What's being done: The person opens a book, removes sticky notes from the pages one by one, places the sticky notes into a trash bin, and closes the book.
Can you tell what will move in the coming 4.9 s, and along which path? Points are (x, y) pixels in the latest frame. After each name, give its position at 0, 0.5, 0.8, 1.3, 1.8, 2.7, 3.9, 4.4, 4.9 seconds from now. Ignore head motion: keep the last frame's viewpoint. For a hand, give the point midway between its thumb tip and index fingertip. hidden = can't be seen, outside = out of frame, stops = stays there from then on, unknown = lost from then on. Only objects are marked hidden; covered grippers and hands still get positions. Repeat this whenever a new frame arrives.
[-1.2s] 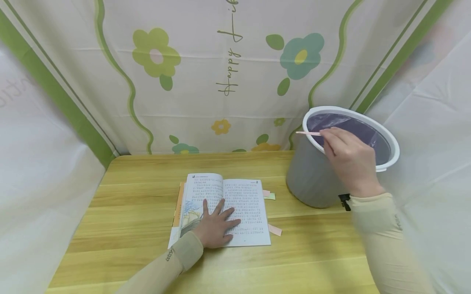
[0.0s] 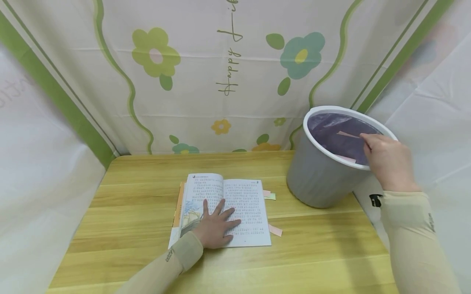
right hand: (367, 138) (361, 141) (359, 141) (363, 136) (337, 175) (272, 216) (266, 208) stops

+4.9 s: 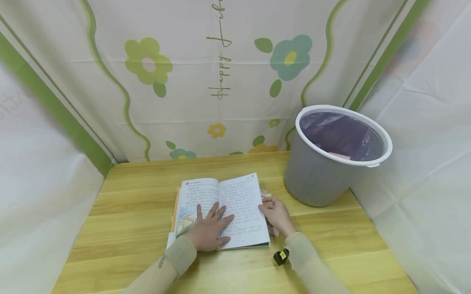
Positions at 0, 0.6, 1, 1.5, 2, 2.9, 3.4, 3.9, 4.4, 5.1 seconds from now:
left hand: (232, 229) (212, 212) (185, 198) (179, 196) (173, 191) (191, 206) (202, 208) (213, 218) (223, 218) (225, 219)
right hand: (260, 205) (254, 210) (250, 208) (237, 208) (213, 239) (208, 245) (216, 240) (236, 224) (239, 223) (242, 219)

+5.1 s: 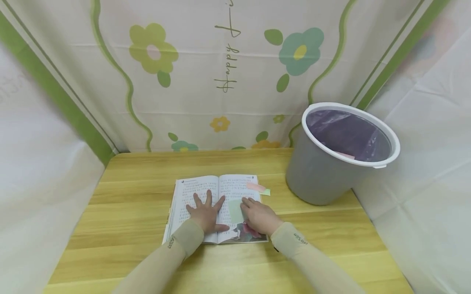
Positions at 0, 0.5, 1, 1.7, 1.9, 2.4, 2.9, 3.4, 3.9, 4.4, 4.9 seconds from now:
pale green square sticky note: (238, 210) (237, 210) (238, 209) (237, 209) (238, 209) (237, 207) (237, 205) (238, 204) (238, 203) (238, 201) (239, 199)

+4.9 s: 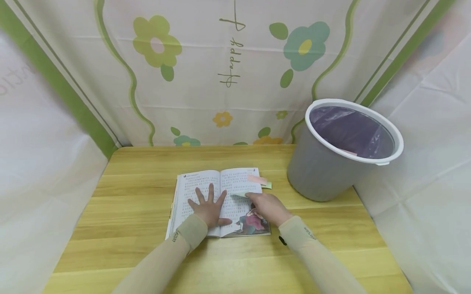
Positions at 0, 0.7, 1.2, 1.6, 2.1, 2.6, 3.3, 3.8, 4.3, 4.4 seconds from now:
pale green square sticky note: (241, 194) (242, 193) (244, 187) (248, 181) (253, 175) (259, 168) (275, 155) (293, 141) (307, 131) (312, 129)
right hand: (248, 205) (250, 195) (254, 189) (258, 183) (264, 177) (269, 172) (287, 159) (306, 145) (321, 136) (325, 133)

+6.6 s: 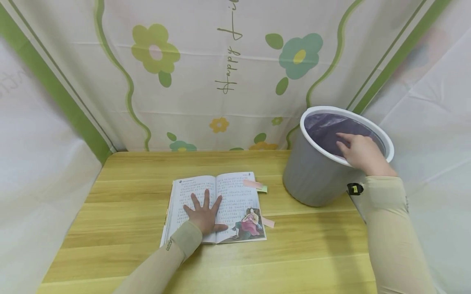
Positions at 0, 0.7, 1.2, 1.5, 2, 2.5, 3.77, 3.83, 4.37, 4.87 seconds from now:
right hand: (339, 138) (339, 134) (329, 136) (313, 145) (278, 174) (266, 193) (257, 195) stops

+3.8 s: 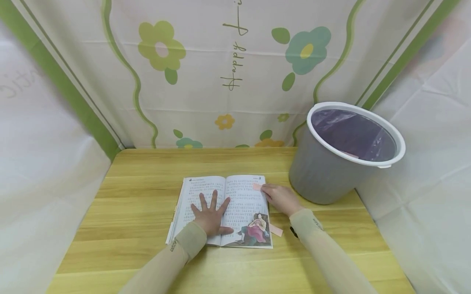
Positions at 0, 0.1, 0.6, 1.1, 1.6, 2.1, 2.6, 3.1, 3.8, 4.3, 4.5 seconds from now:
pink sticky note strip: (261, 188) (260, 188) (260, 189) (259, 189) (260, 190) (261, 189) (264, 187) (270, 177) (280, 160) (301, 144) (317, 136)
right hand: (263, 193) (263, 193) (262, 192) (262, 193) (262, 194) (264, 193) (267, 189) (273, 180) (288, 163) (312, 147) (328, 139)

